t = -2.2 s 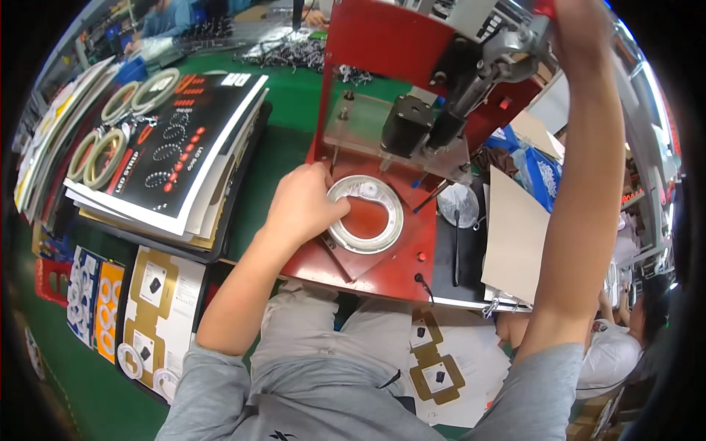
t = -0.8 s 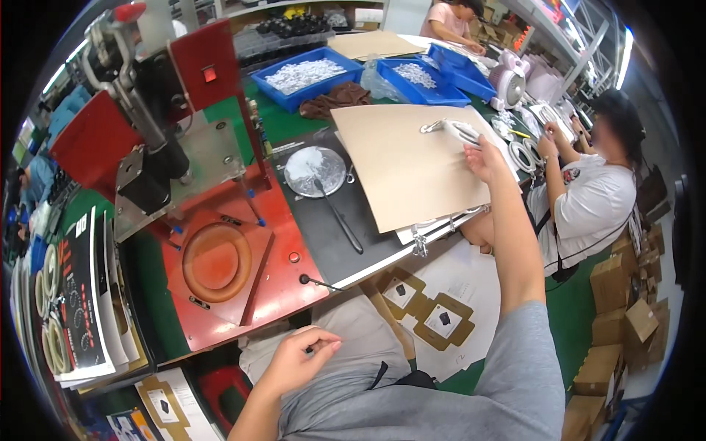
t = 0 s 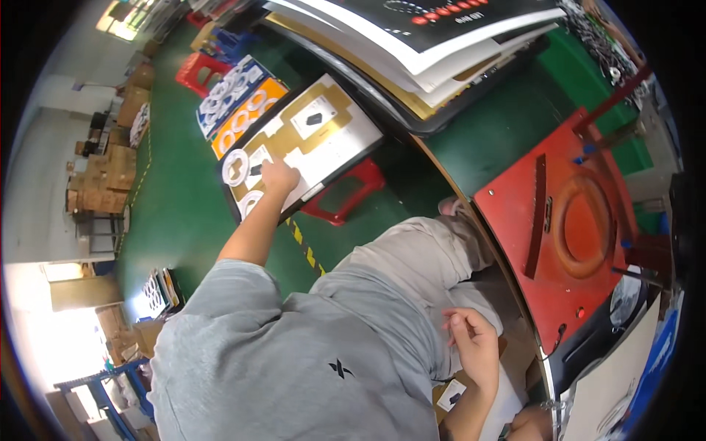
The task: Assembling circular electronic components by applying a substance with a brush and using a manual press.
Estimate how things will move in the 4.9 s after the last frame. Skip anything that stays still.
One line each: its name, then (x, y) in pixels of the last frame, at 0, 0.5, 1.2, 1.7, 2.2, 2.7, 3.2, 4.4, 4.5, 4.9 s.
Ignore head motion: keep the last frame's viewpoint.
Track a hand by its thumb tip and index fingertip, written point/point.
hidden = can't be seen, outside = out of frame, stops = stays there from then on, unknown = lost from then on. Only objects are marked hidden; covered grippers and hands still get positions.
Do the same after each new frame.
white ring housing: (253, 205) (252, 201) (398, 161) (585, 252) (594, 228) (586, 227) stops
translucent toothed ring with clasp: outside outside outside outside outside outside (341, 37) (466, 287) (476, 299) (505, 322)
left hand: (294, 170)/(276, 157) (277, 196)/(266, 181) (366, 161)/(379, 134) (544, 268)/(592, 268) (544, 267)/(574, 262) outside (363, 59)/(350, 47) (443, 241)/(453, 242) (444, 254)/(457, 255) (461, 290)/(487, 275)
right hand: (454, 316)/(445, 316) (440, 296)/(436, 294) (421, 288)/(421, 283) (411, 293)/(412, 285) (407, 293)/(406, 287) (411, 289)/(410, 283) (400, 294)/(400, 287) (500, 310)/(470, 325) (522, 319)/(486, 333) (558, 354)/(515, 358)

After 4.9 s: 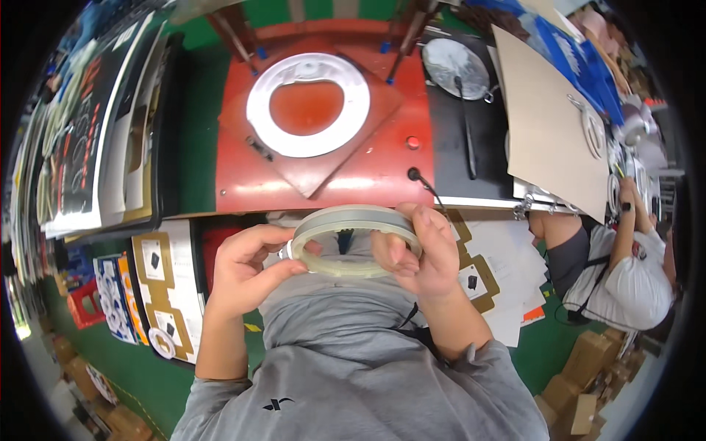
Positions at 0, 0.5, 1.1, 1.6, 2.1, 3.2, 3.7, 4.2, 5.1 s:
translucent toothed ring with clasp: (355, 241) (321, 188) (330, 206) (326, 246) (361, 258) (338, 280) (325, 282) (327, 291) (321, 92)
black brush: (466, 127) (464, 114) (462, 85) (492, 98) (455, 178) (401, 310) (466, 103) (433, 93) (433, 93)
left hand: (298, 267)/(299, 236) (270, 210)/(276, 187) (279, 219)/(283, 194) (261, 231)/(266, 205) (256, 227)/(267, 190) (285, 295)/(300, 271) (261, 267)/(240, 251) (241, 256)/(219, 227) (279, 101)/(265, 102)
right hand: (428, 202)/(393, 256) (462, 141)/(476, 130) (476, 108)/(477, 106) (509, 138)/(506, 127) (498, 211)/(487, 186) (530, 288)/(509, 249) (473, 138)/(475, 118) (492, 154)/(498, 136) (311, 132)/(320, 113)

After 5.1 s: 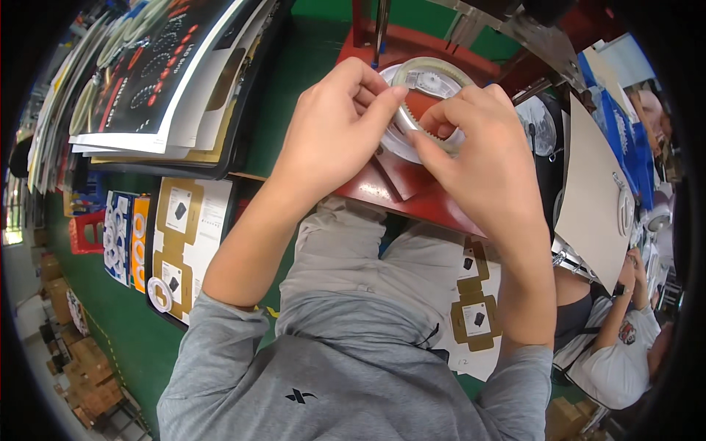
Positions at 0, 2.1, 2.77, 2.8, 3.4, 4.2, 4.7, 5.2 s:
translucent toothed ring with clasp: (435, 105) (421, 87) (438, 101) (438, 101) (441, 94) (433, 100) stops
left hand: (399, 97)/(381, 93) (432, 117)/(422, 85) (300, 150)/(296, 120) (301, 151)/(297, 120) (357, 128)/(365, 110) (394, 147)/(396, 137) (382, 141)/(381, 132) (368, 162)/(386, 139)
right hand: (422, 138)/(437, 125) (603, 53)/(608, 42) (483, 225)/(498, 181) (482, 226)/(498, 182) (479, 168)/(481, 136) (456, 153)/(443, 132) (447, 149)/(443, 128) (446, 148)/(445, 128)

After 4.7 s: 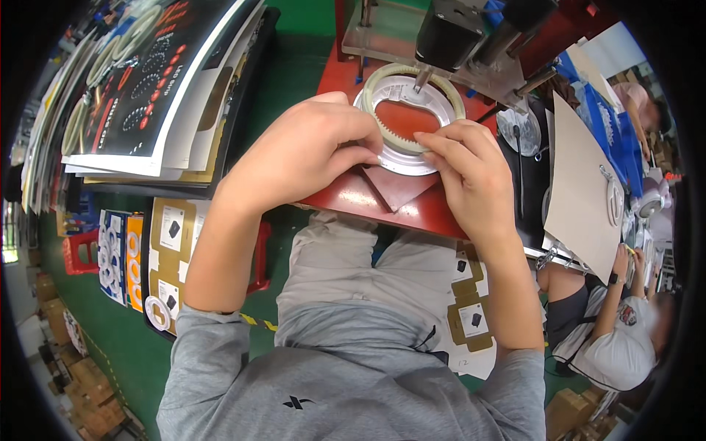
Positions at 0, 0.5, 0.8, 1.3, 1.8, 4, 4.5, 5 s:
white ring housing: (405, 126) (405, 126) (405, 126) (405, 126) (405, 126) (415, 192) (531, 240) (602, 193)
translucent toothed ring with clasp: (413, 108) (411, 109) (419, 111) (412, 122) (412, 124) (418, 188) (532, 237) (603, 191)
left hand: (368, 156)/(367, 147) (356, 177)/(372, 154) (363, 176)/(375, 150) (351, 167)/(363, 141) (372, 115)/(371, 99) (365, 190)/(377, 185) (461, 284)/(469, 264) (436, 298)/(435, 291)
right hand: (432, 158)/(427, 139) (431, 158)/(429, 139) (435, 163)/(432, 144) (415, 172)/(414, 154) (415, 174)/(411, 155) unknown

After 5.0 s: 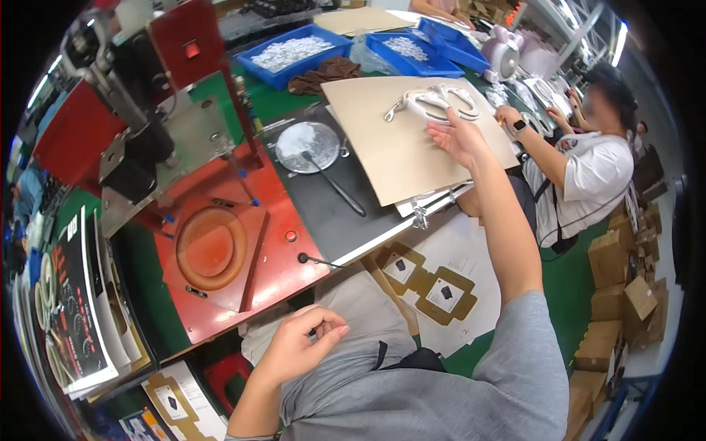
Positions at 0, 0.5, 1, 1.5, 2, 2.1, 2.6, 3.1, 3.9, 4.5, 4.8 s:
white ring housing: (432, 106) (405, 112) stops
translucent toothed ring with clasp: (432, 104) (405, 112) stops
white ring housing: outside outside outside outside (154, 342) (184, 294) (205, 249) stops
translucent toothed ring with clasp: (44, 292) (44, 292) (44, 292) (44, 292) (44, 292) (44, 292) (44, 292) (46, 282) (210, 361) (287, 309) (294, 318)
left hand: (341, 332)/(337, 327) (239, 368)/(239, 368) outside (203, 432)/(209, 437) (194, 341)/(174, 319) (231, 305)/(218, 281) (204, 310)/(193, 292) (49, 284)/(49, 289) (162, 353)/(155, 341) (259, 350)/(246, 328) (254, 346)/(240, 324)
right hand: (442, 109)/(430, 122) (335, 330)/(335, 336) (301, 341)/(306, 343) (295, 355)/(300, 355) (283, 361)/(281, 360) (283, 362)/(281, 360) (288, 360)/(289, 359) (283, 363)/(283, 362) (248, 381)/(217, 343) (280, 320)/(290, 295) (316, 252)/(297, 245)

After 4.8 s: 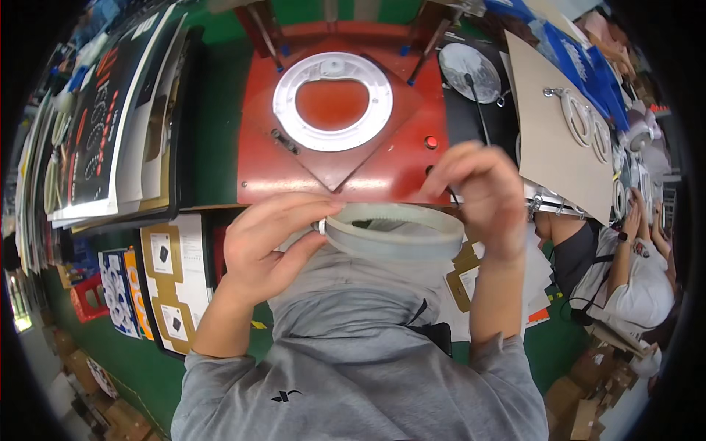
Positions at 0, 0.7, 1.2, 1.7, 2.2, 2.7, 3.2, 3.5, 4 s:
translucent toothed ring with clasp: (394, 232) (389, 285) (386, 275) (387, 271) (390, 276) (389, 274) (385, 267) (350, 240) (297, 145)
black brush: (479, 112) (488, 105) (501, 95) (478, 79) (521, 130) (409, 207) (563, 121) (483, 107) (522, 139)
left hand: (324, 239)/(329, 207) (324, 267)/(310, 234) (312, 250)/(309, 223) (306, 244)/(305, 219) (314, 245)/(309, 214) (319, 247)/(311, 214) (310, 238)/(305, 211) (261, 224)/(270, 191) (234, 151)/(227, 130)
right hand: (493, 183)/(456, 160) (488, 124)/(497, 130) (507, 115)/(509, 118) (493, 93)/(495, 92) (550, 170)/(542, 154) (480, 235)/(470, 206) (584, 189)/(577, 165) (488, 139)/(492, 122) (417, 161)/(437, 138)

